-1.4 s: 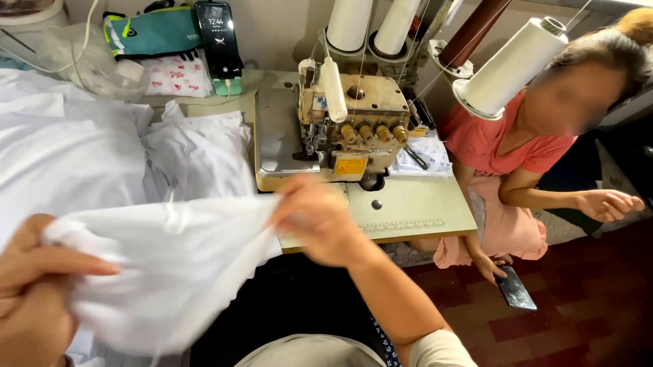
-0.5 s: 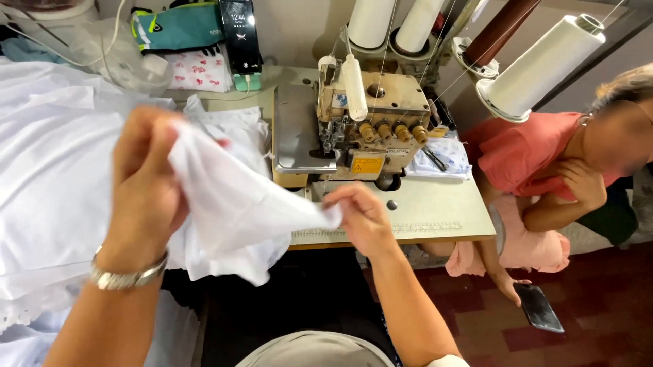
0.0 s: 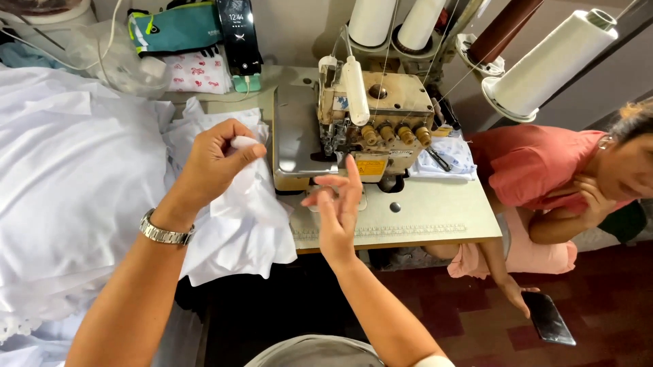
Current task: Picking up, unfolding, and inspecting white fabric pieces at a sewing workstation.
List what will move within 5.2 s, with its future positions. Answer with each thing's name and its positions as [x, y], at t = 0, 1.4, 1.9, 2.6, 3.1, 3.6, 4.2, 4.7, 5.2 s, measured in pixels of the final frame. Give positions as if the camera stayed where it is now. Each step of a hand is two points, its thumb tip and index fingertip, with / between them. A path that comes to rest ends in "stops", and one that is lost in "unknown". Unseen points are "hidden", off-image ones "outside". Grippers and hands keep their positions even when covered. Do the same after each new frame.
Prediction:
white fabric piece: [248, 189] [289, 185] [310, 188] [309, 171] [307, 172] [302, 176] [298, 165] [291, 173] [262, 175]
left hand: [262, 145]/[254, 149] [287, 142]/[291, 137] [305, 151]/[310, 142] [321, 177]/[327, 160] [338, 173]/[322, 136] [334, 169]/[322, 133] [267, 181]/[266, 172] [260, 201]/[246, 176] [125, 197]/[148, 178]
right hand: [314, 194]/[336, 158] [312, 207]/[319, 176] [332, 186]/[349, 171] [342, 189]/[361, 158] [344, 183]/[367, 156] [333, 192]/[356, 165] [332, 192]/[340, 184] [329, 190]/[328, 191] [327, 194]/[336, 204]

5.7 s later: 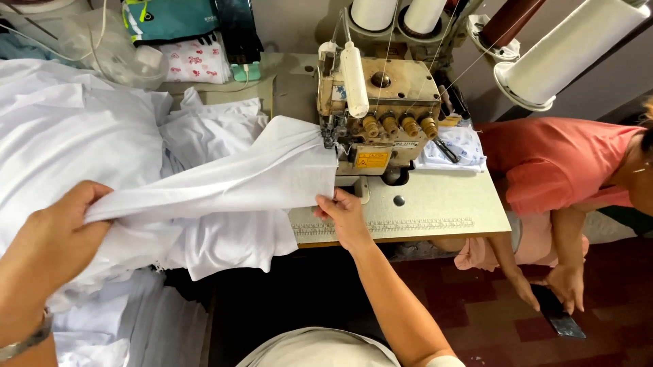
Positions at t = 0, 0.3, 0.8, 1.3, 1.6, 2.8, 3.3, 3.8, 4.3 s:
white fabric piece: [240, 178] [206, 190] [222, 179] [237, 176] [247, 174] [253, 189] [255, 171] [258, 177] [268, 185]
left hand: [100, 224]/[111, 198] [110, 185]/[122, 170] [101, 199]/[120, 156] [170, 164]/[162, 156] [169, 154]/[167, 146] [195, 185]/[199, 172] [209, 200]/[199, 161] [204, 176]/[198, 171] [192, 193]/[193, 177]
right hand: [318, 199]/[315, 196] [319, 202]/[319, 207] [319, 208]/[319, 213] [318, 210]/[319, 215] [318, 203]/[317, 211] [322, 192]/[322, 198] [322, 196]/[319, 197] [323, 193]/[320, 195] [329, 187]/[324, 191]

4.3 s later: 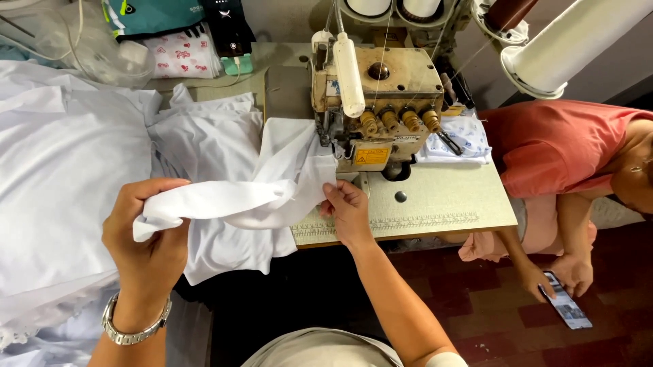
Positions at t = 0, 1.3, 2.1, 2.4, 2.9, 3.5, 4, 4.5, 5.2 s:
white fabric piece: [260, 189] [259, 191] [254, 180] [255, 173] [250, 177] [252, 179] [248, 179] [241, 176] [229, 163]
left hand: [177, 204]/[177, 188] [180, 188]/[176, 194] [194, 190]/[183, 166] [210, 197]/[190, 171] [200, 192]/[192, 172] [197, 207]/[192, 180] [194, 210]/[192, 185] [190, 202]/[188, 182] [192, 208]/[174, 183]
right hand: [327, 187]/[322, 190] [320, 191]/[319, 193] [320, 194]/[319, 196] [318, 195]/[317, 196] [322, 192]/[323, 194] [330, 182]/[328, 184] [329, 177]/[327, 176] [286, 203]/[291, 169] [260, 177]/[259, 143]

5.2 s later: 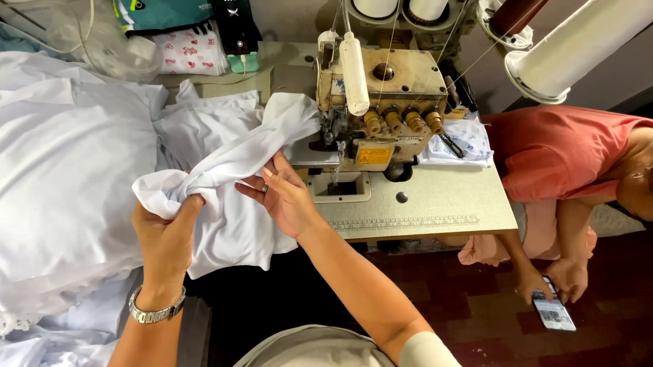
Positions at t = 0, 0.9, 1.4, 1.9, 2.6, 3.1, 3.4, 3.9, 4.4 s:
white fabric piece: [235, 158] [300, 230] [323, 210] [301, 212] [295, 229] [299, 229] [298, 233] stops
left hand: [197, 200]/[180, 176] [300, 272]/[298, 263] [309, 234]/[306, 222] [272, 186]/[279, 189] [297, 208]/[293, 198] [289, 208]/[282, 214] [289, 209]/[284, 216] stops
right hand: [265, 172]/[264, 139] [321, 178]/[314, 177] [348, 155]/[344, 155] [312, 205]/[309, 197] [299, 214]/[289, 219] [306, 218]/[307, 207] [307, 222]/[305, 218] [307, 225]/[305, 223] [307, 228]/[306, 225]

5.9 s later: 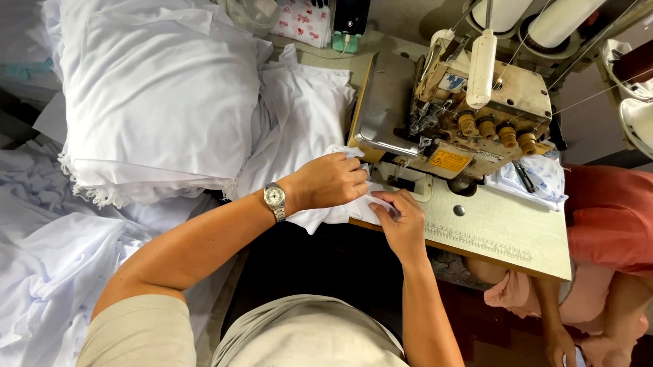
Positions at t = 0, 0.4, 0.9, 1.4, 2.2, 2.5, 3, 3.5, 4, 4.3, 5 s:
white fabric piece: [363, 206] [364, 206] [366, 207] [369, 206] [367, 204] [363, 201] [342, 184] [317, 185] [358, 282] [347, 224] [343, 187]
left hand: [359, 183]/[352, 188] [360, 184]/[351, 189] [363, 196]/[352, 188] [363, 182]/[355, 186] [359, 178]/[354, 181] [356, 173]/[351, 176] [336, 121]/[343, 122] [253, 127]/[224, 137] [243, 282]/[239, 284] [268, 193]/[261, 194] [269, 135]/[262, 140]
right hand: [372, 203]/[373, 196] [375, 203]/[378, 199] [377, 201]/[381, 199] [385, 199]/[390, 197] [381, 195]/[387, 197] [378, 195]/[384, 196] [371, 200]/[381, 205] [416, 200]/[425, 197] outside/[515, 363] [455, 216]/[459, 214] [445, 190]/[447, 186]

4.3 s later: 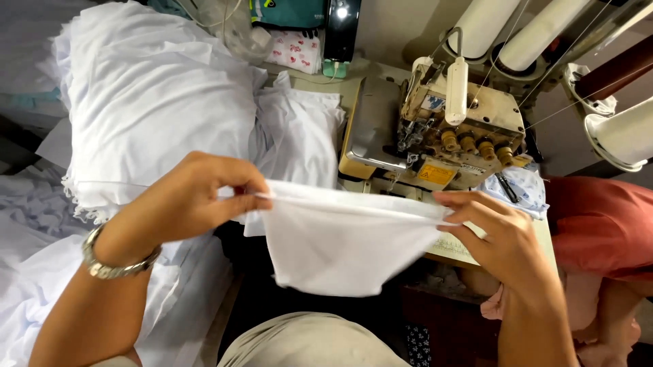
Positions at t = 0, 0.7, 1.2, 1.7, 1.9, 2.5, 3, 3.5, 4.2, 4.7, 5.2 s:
white fabric piece: [342, 234] [337, 203] [336, 211] [337, 213] [336, 213] [337, 216] stops
left hand: [269, 207]/[263, 208] [267, 155]/[260, 161] [270, 150]/[267, 175] [278, 154]/[274, 177] [287, 157]/[278, 178] [287, 160]/[283, 184] stops
right hand: [442, 226]/[445, 223] [431, 202]/[433, 199] [439, 207]/[439, 206] [428, 215]/[434, 212] [432, 215]/[424, 207] [435, 221]/[429, 214] [438, 223]/[429, 216] [434, 225]/[428, 218] [434, 228]/[429, 221] [430, 231]/[430, 225] [430, 231]/[430, 226]

